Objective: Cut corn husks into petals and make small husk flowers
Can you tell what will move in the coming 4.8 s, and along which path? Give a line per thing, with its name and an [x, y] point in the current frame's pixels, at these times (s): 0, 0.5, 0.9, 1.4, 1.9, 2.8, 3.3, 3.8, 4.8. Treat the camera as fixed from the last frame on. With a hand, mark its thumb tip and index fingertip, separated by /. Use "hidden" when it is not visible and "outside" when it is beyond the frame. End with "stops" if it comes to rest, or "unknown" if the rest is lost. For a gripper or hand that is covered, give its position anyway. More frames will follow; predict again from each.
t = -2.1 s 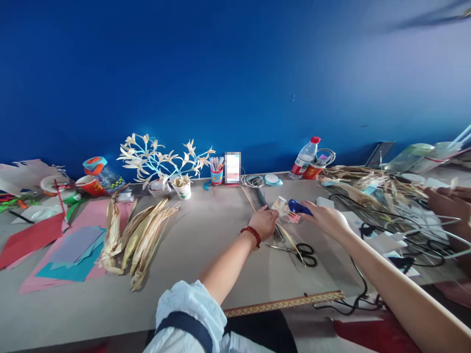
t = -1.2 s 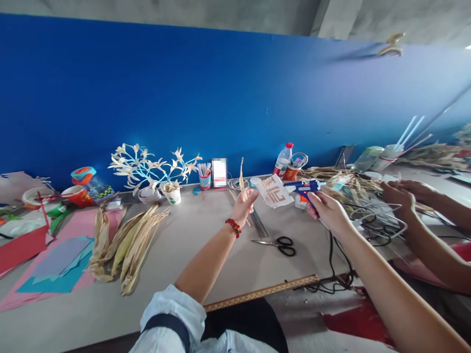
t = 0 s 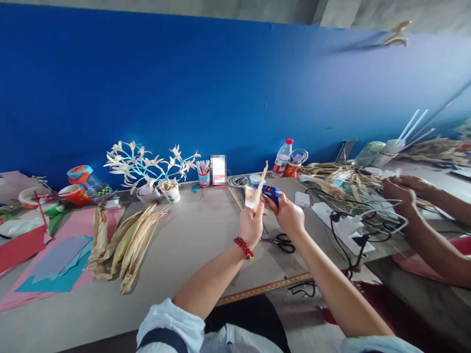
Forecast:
blue hot glue gun: [272, 194] [299, 188] [285, 196] [221, 215] [213, 219] [208, 225] [207, 233] stops
black-handled scissors: [278, 241] [278, 241] [278, 241] [278, 241] [278, 241] [278, 241] [279, 245] [264, 240] [230, 231]
pale corn husk piece: [261, 186] [260, 188] [236, 191] [184, 241] [204, 242] [213, 237] [191, 240] stops
left hand: [266, 204]/[268, 215] [264, 203]/[262, 211] [246, 203]/[245, 211] [201, 232]/[204, 238] [205, 241]/[202, 234] [206, 248]/[206, 234] [198, 247]/[202, 255] [198, 248]/[203, 244] [200, 248]/[202, 256]
right hand: [270, 198]/[276, 199] [296, 193]/[301, 202] [282, 204]/[284, 212] [223, 221]/[218, 232] [218, 230]/[209, 231] [211, 238]/[209, 252] [292, 251]/[286, 244] unknown

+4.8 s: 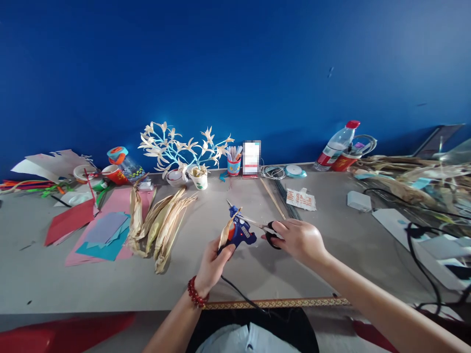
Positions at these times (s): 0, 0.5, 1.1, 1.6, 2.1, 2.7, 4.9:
black-handled scissors: [265, 229] [265, 225] [266, 227] [279, 220] [263, 225] [257, 227] [258, 221]
left hand: [233, 244]/[234, 253] [231, 243]/[234, 248] [233, 244]/[232, 252] [235, 245]/[235, 251] [234, 241]/[233, 248] [231, 236]/[234, 238] [232, 242]/[236, 237]
right hand: [270, 231]/[278, 233] [271, 226]/[278, 229] [266, 231]/[277, 227] [268, 222]/[284, 227] [269, 228]/[274, 222] [265, 231]/[267, 224] [266, 220]/[270, 218]

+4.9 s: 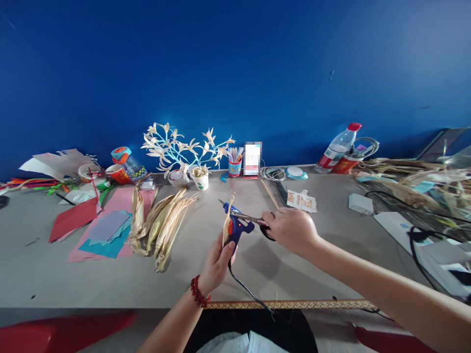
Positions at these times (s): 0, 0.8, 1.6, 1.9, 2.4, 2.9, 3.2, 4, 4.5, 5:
blue hot glue gun: [238, 225] [238, 225] [243, 226] [244, 227] [243, 231] [248, 231] [250, 235] [277, 225] [336, 199] [318, 206]
black-handled scissors: [258, 222] [289, 207] [339, 227] [337, 218] [335, 222] [348, 222] stops
pale corn husk piece: [227, 225] [224, 224] [226, 225] [227, 227] [227, 233] [230, 236] [233, 238] [220, 227] [225, 227] [231, 226]
left hand: [232, 242]/[236, 237] [230, 242]/[235, 240] [234, 243]/[237, 243] [234, 244]/[239, 241] [234, 246]/[244, 248] [235, 251]/[238, 239] [235, 253]/[239, 240] [230, 241]/[235, 231] [230, 240]/[239, 241] [244, 239]/[237, 262]
right hand: [266, 221]/[270, 220] [289, 213]/[303, 213] [335, 230]/[354, 235] [332, 222]/[350, 224] [329, 219]/[345, 219] [268, 223]/[269, 221] [264, 210]/[262, 218] [271, 253]/[266, 235] [326, 212]/[327, 210] [318, 222]/[324, 219]

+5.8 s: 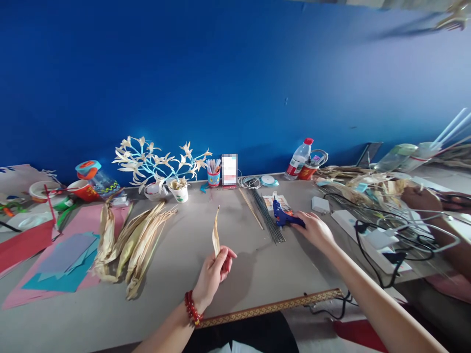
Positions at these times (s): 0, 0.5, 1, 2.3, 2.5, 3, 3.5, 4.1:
pale corn husk piece: [216, 235] [215, 236] [216, 235] [216, 245] [212, 234] [220, 226] [216, 224] [214, 236]
left hand: [227, 248]/[235, 260] [227, 248]/[235, 259] [227, 248]/[236, 259] [219, 246]/[230, 264] [216, 240]/[222, 250] [210, 233]/[211, 245] [208, 236]/[211, 249] [210, 237]/[209, 243]
right hand: [294, 223]/[293, 218] [296, 223]/[293, 219] [294, 221]/[291, 216] [219, 244]/[220, 250] [214, 235]/[217, 238] [215, 229]/[219, 233] [218, 233]/[215, 229] [210, 243]/[217, 245]

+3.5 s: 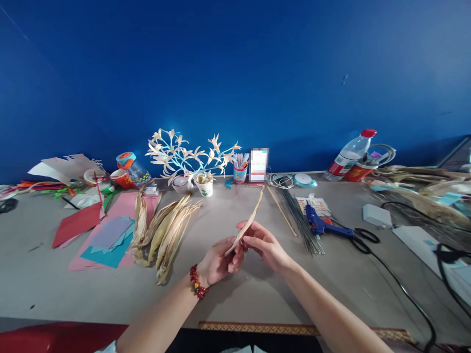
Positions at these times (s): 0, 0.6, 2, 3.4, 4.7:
pale corn husk piece: [245, 227] [241, 238] [238, 233] [191, 230] [191, 230]
thin corn husk strip: hidden hidden hidden [238, 209] [260, 221]
thin wooden stick: [282, 212] [282, 212] [282, 212] [282, 212] [269, 205]
left hand: [236, 237]/[238, 252] [238, 239]/[236, 245] [240, 242]/[237, 245] [233, 229]/[234, 242] [240, 232]/[243, 241]
right hand: [247, 237]/[243, 231] [238, 245]/[244, 248] [245, 245]/[249, 250] [268, 218]/[266, 216] [257, 221]/[255, 219]

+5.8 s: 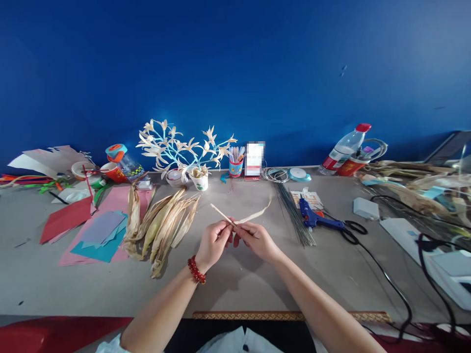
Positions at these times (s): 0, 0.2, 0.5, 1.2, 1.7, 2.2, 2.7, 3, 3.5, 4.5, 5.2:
thin corn husk strip: [252, 216] [243, 257] [247, 208] [255, 215] [235, 267] [228, 251] [252, 260] [259, 263] [264, 202] [273, 222] [290, 264]
thin wooden stick: [228, 220] [230, 220] [250, 204] [229, 224] [230, 221] [230, 220] [238, 218] [234, 219] [254, 217] [233, 221] [232, 220]
left hand: [232, 225]/[235, 235] [232, 225]/[234, 238] [232, 226]/[234, 237] [232, 229]/[236, 237] [231, 228]/[235, 233] [229, 222]/[230, 225] [234, 223]/[238, 226] [233, 226]/[236, 231] stops
right hand: [236, 228]/[226, 229] [237, 226]/[228, 220] [250, 215]/[245, 206] [234, 230]/[227, 234] [238, 229]/[230, 218] [240, 227]/[232, 216] [239, 221]/[227, 219] [238, 222]/[228, 219] [251, 212]/[245, 203] [235, 227]/[224, 219] [235, 226]/[225, 218]

